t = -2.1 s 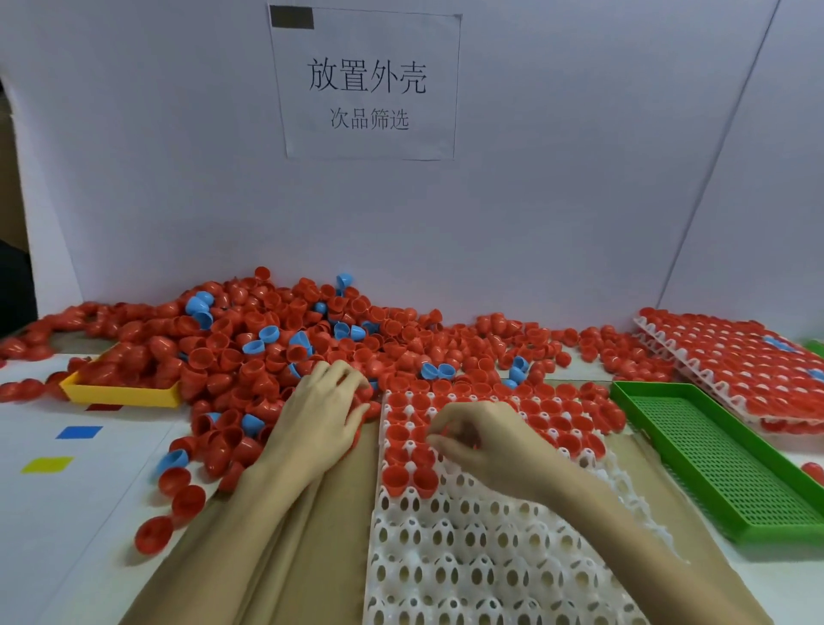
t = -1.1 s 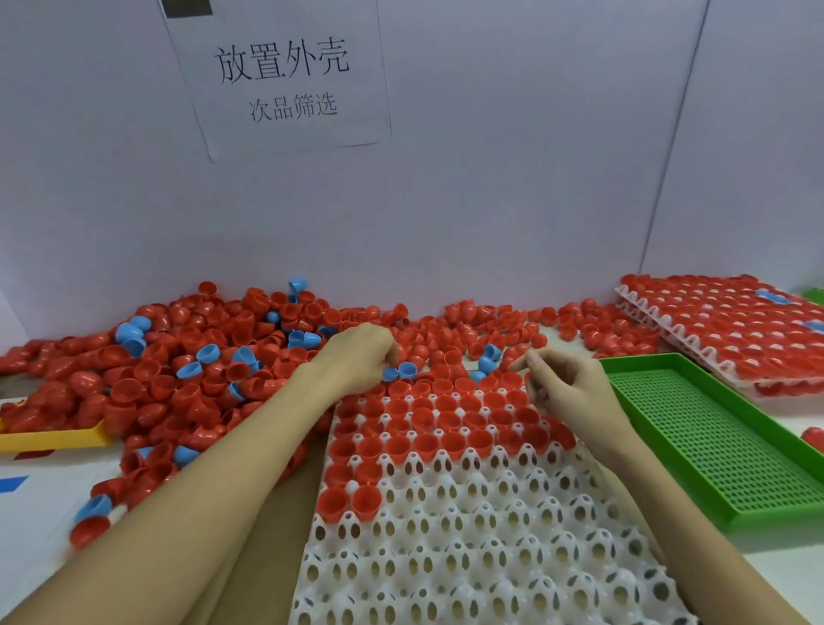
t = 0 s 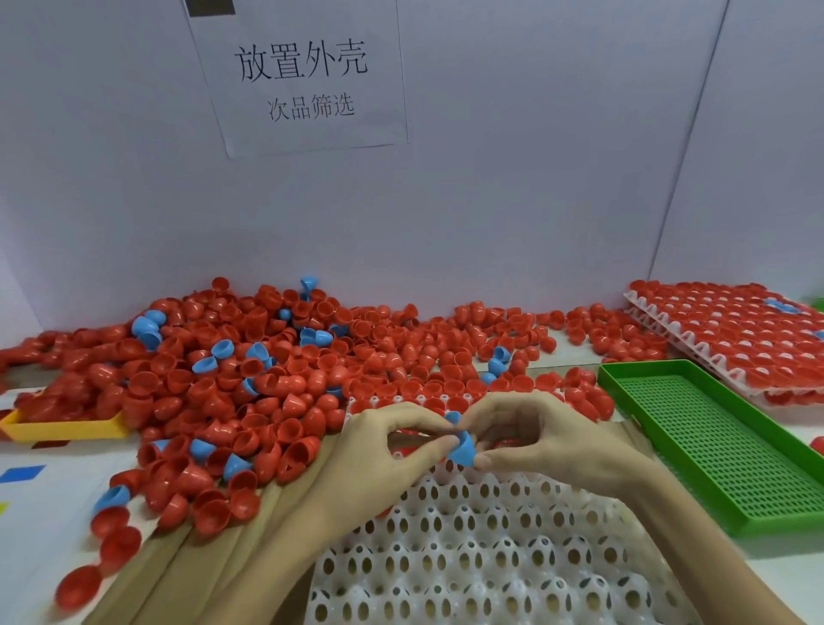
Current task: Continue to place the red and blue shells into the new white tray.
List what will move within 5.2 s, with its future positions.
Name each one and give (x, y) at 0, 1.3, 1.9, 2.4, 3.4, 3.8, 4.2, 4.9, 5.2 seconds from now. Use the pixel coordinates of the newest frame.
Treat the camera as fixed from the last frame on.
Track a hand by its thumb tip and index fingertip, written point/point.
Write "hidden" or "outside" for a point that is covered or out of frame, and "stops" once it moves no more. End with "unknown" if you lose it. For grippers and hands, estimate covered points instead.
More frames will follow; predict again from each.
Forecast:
blue shell: (462, 450) (408, 498) stops
blue shell: (453, 419) (407, 464) stops
red shell: hidden hidden hidden (448, 356) (378, 430) (423, 448) (435, 496) stops
red shell: hidden hidden hidden (428, 374) (414, 418) (408, 436) (417, 447) (434, 466) (434, 466)
left hand: (446, 434)/(457, 429) (415, 343)/(421, 331) (416, 365)/(421, 347) (442, 396)/(440, 378) (383, 387)/(396, 391) (374, 378)/(402, 400) (367, 399)/(364, 414) (356, 401)/(353, 416) (356, 400)/(355, 413)
right hand: (474, 458)/(455, 428) (530, 383)/(511, 376) (527, 384)/(508, 380) (513, 384)/(498, 351) (453, 354)/(429, 333) (436, 442)/(420, 434) (431, 476)/(425, 472) (481, 345)/(462, 311) (472, 351)/(446, 354)

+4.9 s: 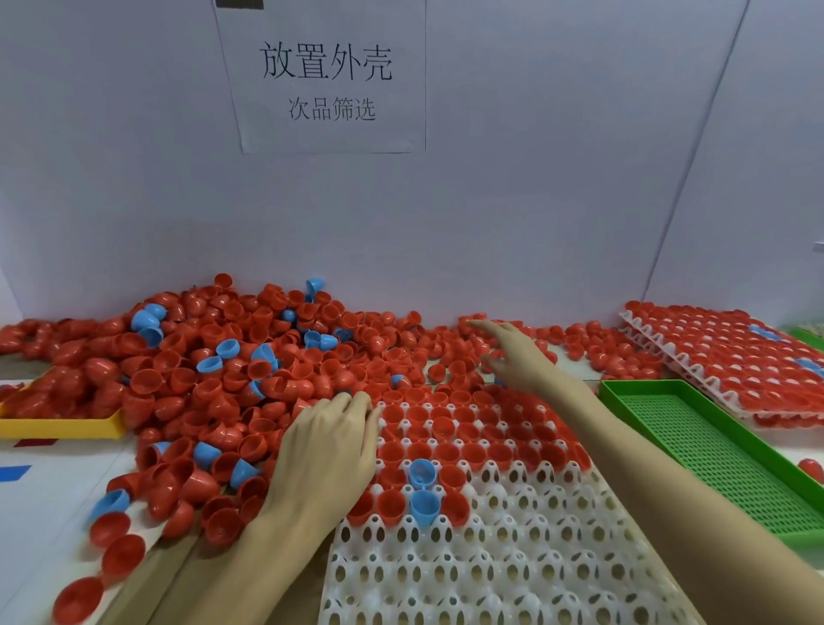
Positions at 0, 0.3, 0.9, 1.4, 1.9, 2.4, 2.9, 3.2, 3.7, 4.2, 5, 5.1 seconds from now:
red shell: hidden hidden (485, 379) (480, 388) (453, 426) (473, 456) (490, 503) stops
red shell: hidden hidden hidden hidden (479, 437) (480, 456) (481, 476) stops
red shell: hidden hidden hidden hidden hidden hidden hidden hidden hidden (468, 375) (443, 427) (441, 429)
left hand: (375, 409)/(370, 424) (375, 407)/(373, 421) (371, 414)/(371, 426) (401, 419)/(403, 420) (455, 441)/(454, 419) (478, 469)/(479, 453) (506, 512)/(492, 516) (488, 479)/(477, 480) (406, 426)/(395, 442) (417, 429)/(419, 414) (431, 397)/(446, 447) (430, 395)/(447, 456)
right hand: (488, 357)/(471, 322) (478, 362)/(452, 364) (491, 373)/(480, 366) (491, 383)/(478, 378) (495, 437)/(478, 422) (509, 417)/(488, 406) (528, 402)/(510, 400) (535, 389)/(517, 380) (483, 373)/(451, 373) (477, 382)/(467, 382) (492, 445)/(461, 394) (479, 436)/(460, 419)

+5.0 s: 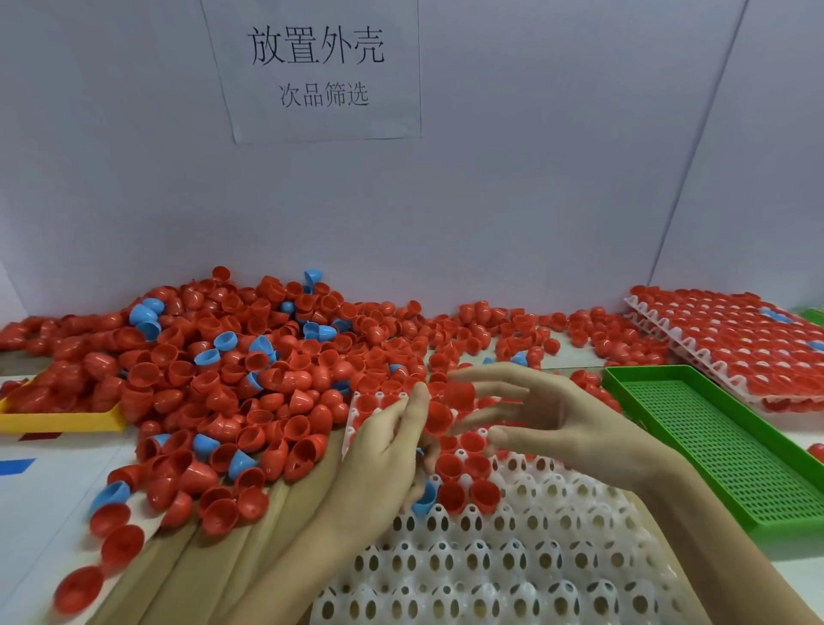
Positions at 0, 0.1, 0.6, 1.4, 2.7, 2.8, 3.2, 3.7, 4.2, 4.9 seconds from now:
red shell: (438, 416) (436, 418) (438, 416) (514, 494) stops
red shell: (460, 394) (461, 395) (467, 408) (509, 466) stops
red shell: hidden hidden hidden hidden (389, 352) (390, 353) (434, 360) (456, 404) (452, 408) (456, 418)
red shell: hidden hidden hidden hidden hidden hidden hidden (474, 416) (476, 415) (511, 449)
left hand: (425, 386)/(442, 437) (423, 384)/(442, 446) (432, 394)/(434, 435) (410, 392)/(423, 407) (400, 366)/(402, 338) (403, 370)/(399, 339) (451, 379)/(441, 339) (456, 414)/(455, 381) (439, 398)/(466, 410) (448, 401)/(469, 458)
right hand: (487, 434)/(456, 383) (474, 425)/(455, 408) (495, 417)/(466, 389) (505, 485)/(507, 480) (506, 398)/(518, 433) (506, 400)/(515, 435) (520, 378)/(507, 376) (489, 413)/(477, 395) (492, 408)/(475, 391) (486, 429)/(477, 414)

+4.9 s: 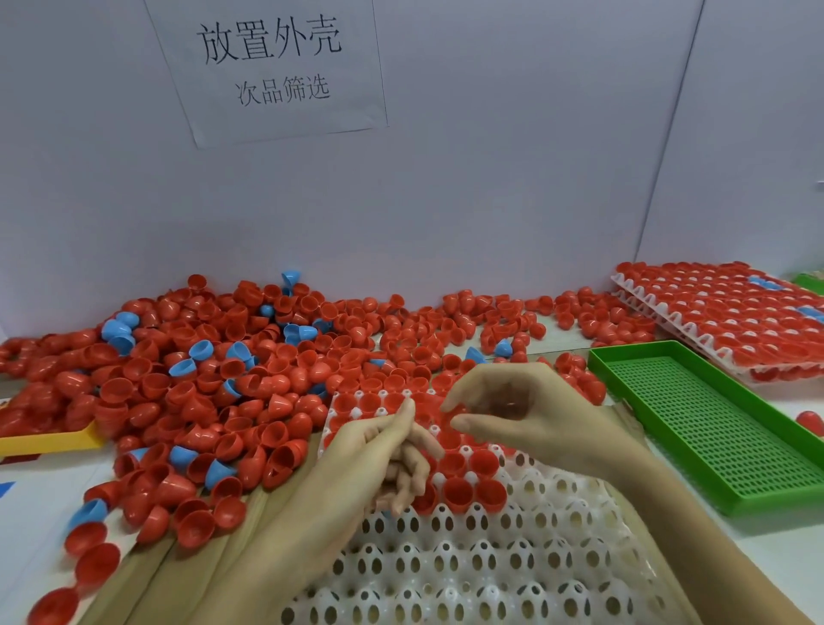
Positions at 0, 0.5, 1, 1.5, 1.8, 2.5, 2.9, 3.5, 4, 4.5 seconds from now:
red shell: (429, 412) (520, 491) (526, 483) stops
red shell: (489, 440) (516, 462) (515, 454) stops
red shell: hidden hidden hidden hidden hidden hidden (340, 362) (341, 356) (432, 430) (447, 421)
red shell: hidden hidden hidden hidden hidden hidden hidden (356, 337) (458, 414) (511, 414)
left hand: (416, 397)/(442, 452) (495, 578)/(481, 429) (483, 523)/(469, 418) (349, 370)/(345, 359) (328, 381)/(332, 354) (323, 395)/(336, 361) (344, 361)/(357, 347) (367, 368)/(354, 324) (453, 447)/(439, 386) (449, 432)/(441, 376)
right hand: (457, 422)/(447, 407) (504, 507)/(501, 475) (501, 380)/(511, 417) (513, 366)/(519, 400) (515, 365)/(520, 399) (506, 373)/(492, 380) (511, 371)/(496, 377) (512, 367)/(497, 374) (471, 408)/(454, 400) (465, 436)/(456, 423)

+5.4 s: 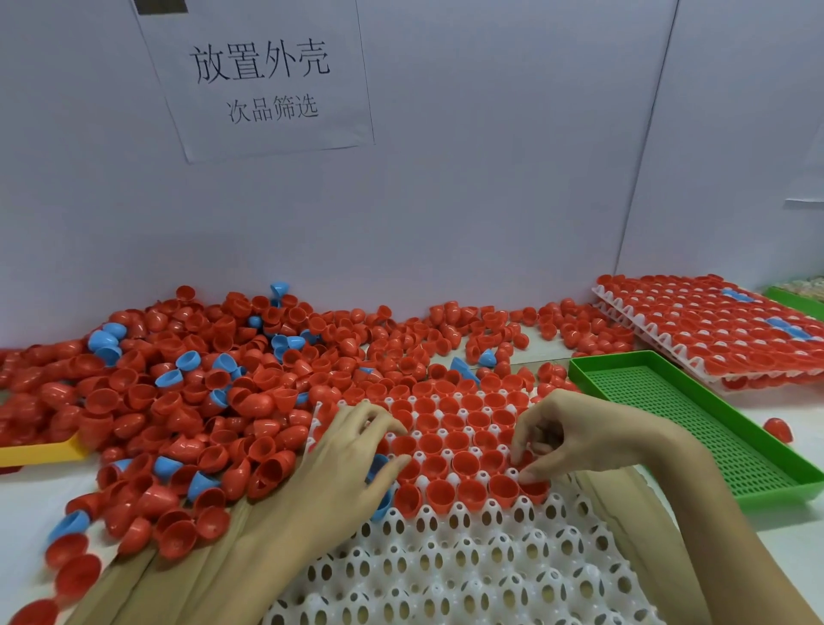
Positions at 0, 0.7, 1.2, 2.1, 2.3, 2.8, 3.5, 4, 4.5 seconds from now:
red shell: hidden hidden hidden (422, 437) (434, 451) (544, 441) (553, 478) stops
red shell: hidden hidden hidden hidden hidden (534, 418) (537, 452) stops
left hand: (411, 454)/(412, 433) (347, 372)/(361, 351) (351, 353)/(332, 318) (423, 395)/(400, 407) (428, 396)/(415, 405) (381, 387)/(374, 392) (274, 413)/(270, 380) (267, 378)/(262, 368) (290, 384)/(280, 370)
right hand: (517, 476)/(515, 464) (497, 378)/(502, 413) (497, 377)/(502, 412) (435, 428)/(430, 399) (440, 436)/(435, 408) (546, 431)/(543, 428) (522, 426)/(532, 440) (507, 386)/(509, 413) (477, 397)/(477, 426)

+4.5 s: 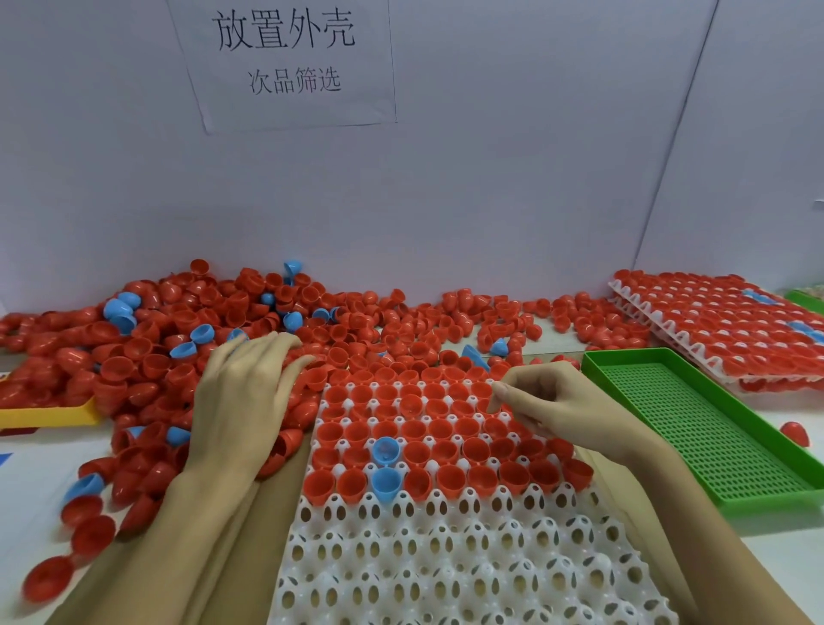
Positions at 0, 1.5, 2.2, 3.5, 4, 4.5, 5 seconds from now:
red shell: hidden (405, 388) (337, 492) (334, 516) stops
red shell: hidden (451, 416) (335, 463) (338, 487) stops
red shell: hidden hidden hidden (386, 410) (382, 414) (380, 426) (379, 465)
red shell: hidden hidden hidden (448, 396) (450, 430) (444, 437) (438, 444)
left hand: (305, 362)/(295, 348) (350, 416)/(342, 390) (293, 386)/(301, 350) (379, 399)/(419, 377) (365, 355)/(422, 414) (372, 353)/(407, 429) (347, 351)/(371, 407)
right hand: (494, 384)/(492, 413) (431, 406)/(415, 370) (342, 469)/(345, 465) (403, 407)/(392, 395) (393, 419)/(380, 404) (394, 421)/(394, 401) (386, 453)/(384, 447)

